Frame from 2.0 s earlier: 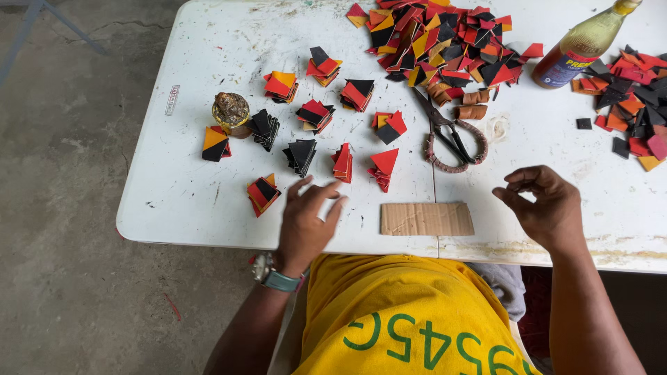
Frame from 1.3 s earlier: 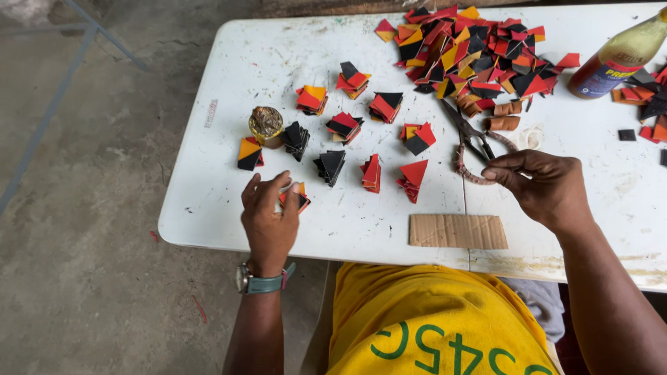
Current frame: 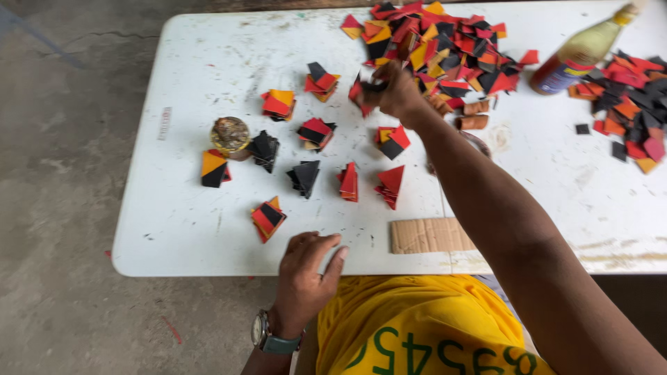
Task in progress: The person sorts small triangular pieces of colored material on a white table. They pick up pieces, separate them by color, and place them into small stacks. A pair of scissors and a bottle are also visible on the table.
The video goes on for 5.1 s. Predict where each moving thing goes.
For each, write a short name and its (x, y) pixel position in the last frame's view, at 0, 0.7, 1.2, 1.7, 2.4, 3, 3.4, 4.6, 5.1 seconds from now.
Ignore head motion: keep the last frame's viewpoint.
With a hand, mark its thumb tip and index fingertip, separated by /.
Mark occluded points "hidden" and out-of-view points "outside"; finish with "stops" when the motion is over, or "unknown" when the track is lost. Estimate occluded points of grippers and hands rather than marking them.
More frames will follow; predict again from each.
brown cardboard strip: (430, 235) (430, 235) (430, 235) (430, 235) (430, 235) (445, 228) (423, 206) (319, 194) (320, 202)
stack of red-and-black pieces: (363, 96) (463, 186) (471, 180) (469, 185) (464, 174) (456, 186) stops
single red-and-black piece: hidden hidden hidden hidden (464, 189) (458, 224) (452, 216) (330, 201) (324, 208)
left hand: (345, 251)/(338, 236) (444, 260)/(444, 235) (456, 176)/(455, 167) (454, 175)/(456, 169) (456, 192)/(450, 178) (445, 228)/(440, 216) (439, 213)/(417, 195) (330, 208)/(326, 199) (325, 215)/(319, 211)
right hand: (357, 97)/(374, 73) (459, 180)/(460, 162) (467, 198)/(470, 157) (467, 201)/(463, 166) (463, 204)/(466, 163) (497, 238)/(502, 225) (467, 238)/(462, 209) (456, 186)/(459, 172) (438, 164)/(438, 150)

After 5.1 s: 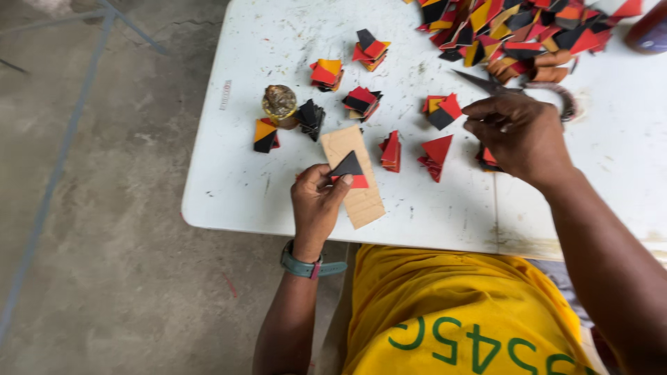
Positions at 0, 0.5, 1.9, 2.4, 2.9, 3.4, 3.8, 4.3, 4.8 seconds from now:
brown cardboard strip: (352, 177) (350, 185) (267, 174) (370, 176) (301, 166) (305, 177) (298, 180) (277, 183) (268, 182)
single red-and-black piece: (349, 172) (345, 178) (259, 173) (360, 173) (293, 169) (301, 173) (292, 176) (271, 179) (263, 180)
left hand: (349, 177)/(343, 173) (344, 183)/(341, 177) (251, 183)/(246, 171) (356, 182)/(357, 163) (290, 178)/(285, 165) (299, 179)/(296, 176) (291, 181)/(288, 179) (269, 187)/(265, 182) (260, 187)/(256, 184)
right hand: (468, 129)/(470, 114) (466, 133)/(464, 125) (442, 215)/(445, 219) (403, 231)/(391, 212) (433, 215)/(436, 213) (387, 126)/(374, 111) (343, 152)/(321, 130) (328, 145)/(326, 124) (323, 160)/(335, 144)

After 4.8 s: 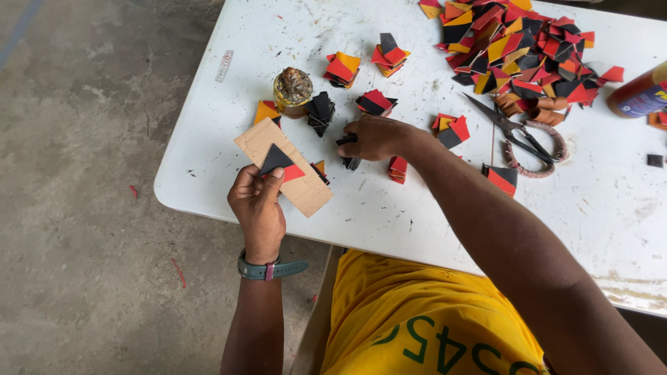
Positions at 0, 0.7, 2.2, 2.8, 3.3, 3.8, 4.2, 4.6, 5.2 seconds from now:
brown cardboard strip: (283, 167) (282, 155) (395, 219) stops
single red-and-black piece: (280, 165) (285, 160) (411, 195) stops
stack of black pieces: (349, 150) (431, 81) (613, 193) (575, 207) (556, 212) (513, 191) (500, 194) (523, 204) (512, 204)
black triangular piece: hidden hidden hidden hidden (622, 223) (586, 236) (607, 192) (633, 195) (633, 195)
left hand: (277, 171)/(273, 167) (280, 166)/(275, 166) (502, 234)/(498, 188) (619, 233)/(610, 186) (591, 224)/(590, 211) (549, 191)/(549, 184) (532, 196)/(533, 182) (555, 213)/(554, 198) (543, 213)/(542, 195)
right hand: (340, 153)/(351, 138) (430, 106)/(442, 68) outside/(650, 175) (626, 235)/(645, 212) (605, 239)/(619, 218) (594, 250)/(599, 246) (606, 194)/(629, 185) (566, 229)/(586, 207) (558, 230)/(566, 205)

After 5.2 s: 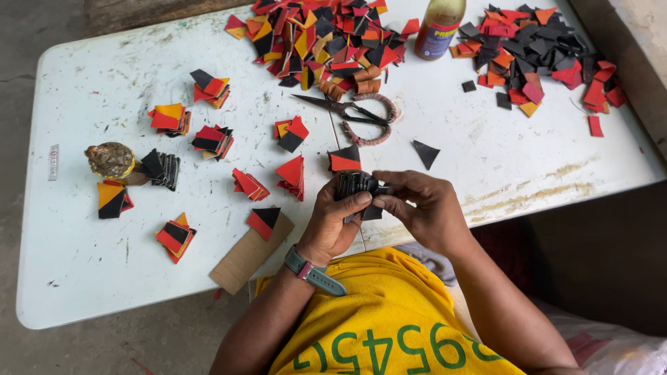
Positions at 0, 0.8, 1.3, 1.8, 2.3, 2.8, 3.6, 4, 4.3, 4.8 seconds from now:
stack of black pieces: (357, 192) (347, 193) (361, 197) (351, 200) (343, 196) (337, 195) (337, 198) (341, 196) (362, 186) (396, 145)
black tapered piece: (384, 190) (401, 186) (400, 180) (398, 172) stops
narrow black piece: hidden hidden (375, 176) (420, 173) (451, 174) (443, 165) (413, 182) (412, 177) (416, 174) (467, 167)
left hand: (365, 196)/(362, 179) (352, 194)/(354, 177) (370, 200)/(368, 184) (355, 199)/(363, 180) (345, 195)/(351, 178) (337, 191)/(342, 178) (339, 195)/(344, 185) (343, 192)/(347, 183) (366, 183)/(372, 172) (409, 138)/(402, 133)
right hand: (381, 206)/(378, 182) (405, 181)/(404, 167) (382, 197)/(378, 174) (438, 156)/(441, 142) (463, 168)/(461, 149) (451, 172)/(457, 164) (415, 173)/(410, 161) (404, 187)/(403, 172) (409, 184)/(413, 164) (477, 172)/(472, 167)

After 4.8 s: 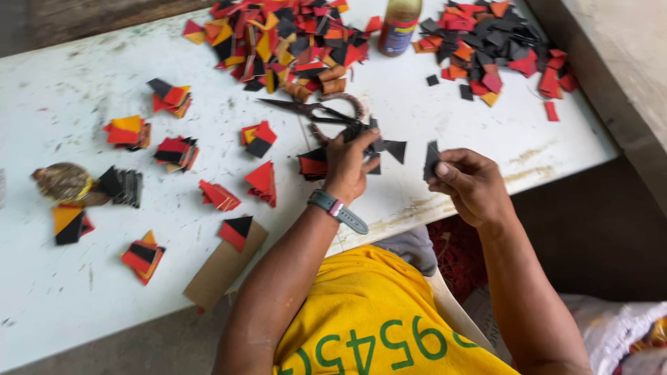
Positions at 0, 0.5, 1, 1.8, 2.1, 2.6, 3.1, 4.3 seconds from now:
stack of black pieces: (362, 144) (325, 144) (296, 170) (309, 184) (318, 183) (323, 181) (315, 191) (291, 185)
narrow black piece: (431, 161) (401, 161) (383, 153) (379, 161) (375, 161) (367, 163) stops
small bunch of black pieces: hidden hidden hidden hidden hidden (324, 179) (323, 201) (301, 323)
left hand: (374, 136)/(367, 131) (328, 137)/(327, 132) (298, 165)/(301, 157) (313, 186)/(310, 170) (329, 188)/(323, 168) (323, 179)/(324, 168) (318, 183)/(315, 173) (306, 183)/(296, 175)
right hand: (441, 166)/(437, 161) (409, 167)/(405, 162) (391, 159)/(391, 145) (380, 156)/(380, 149) (344, 201)/(345, 172) (347, 182)/(346, 175) (342, 194)/(347, 182) (372, 258)/(368, 241)

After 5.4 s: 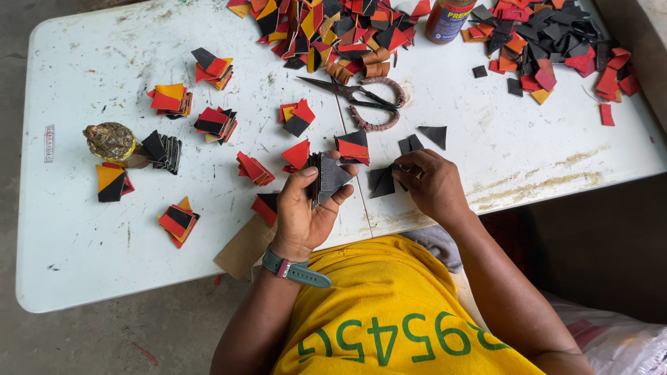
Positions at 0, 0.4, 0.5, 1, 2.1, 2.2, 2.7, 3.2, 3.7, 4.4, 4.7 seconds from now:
stack of black pieces: (327, 178) (332, 177) (335, 178) (359, 174) (355, 171) (357, 172) (355, 169) (347, 164) (353, 171) (336, 166) (325, 166)
small bunch of black pieces: (386, 180) (395, 178) (402, 191) stops
small bunch of black triangles: hidden hidden hidden hidden hidden hidden (372, 166) (370, 231) (373, 185) (381, 199) (453, 185)
left hand: (312, 169)/(335, 156) (318, 171)/(338, 156) (324, 172)/(342, 157) (360, 177)/(366, 157) (356, 174)/(364, 149) (355, 169)/(362, 146) (353, 168)/(360, 143) (339, 164)/(349, 142) (348, 165)/(361, 148) (329, 163)/(337, 145) (317, 162)/(322, 145)
right hand: (398, 171)/(399, 159) (410, 170)/(404, 159) (407, 170)/(404, 156) (380, 187)/(387, 173) (374, 183)/(376, 167) (372, 185)/(377, 177) (369, 184)/(378, 158) (375, 231)/(380, 212) (376, 201)/(382, 189) (394, 204)/(397, 188) (456, 182)/(459, 167)

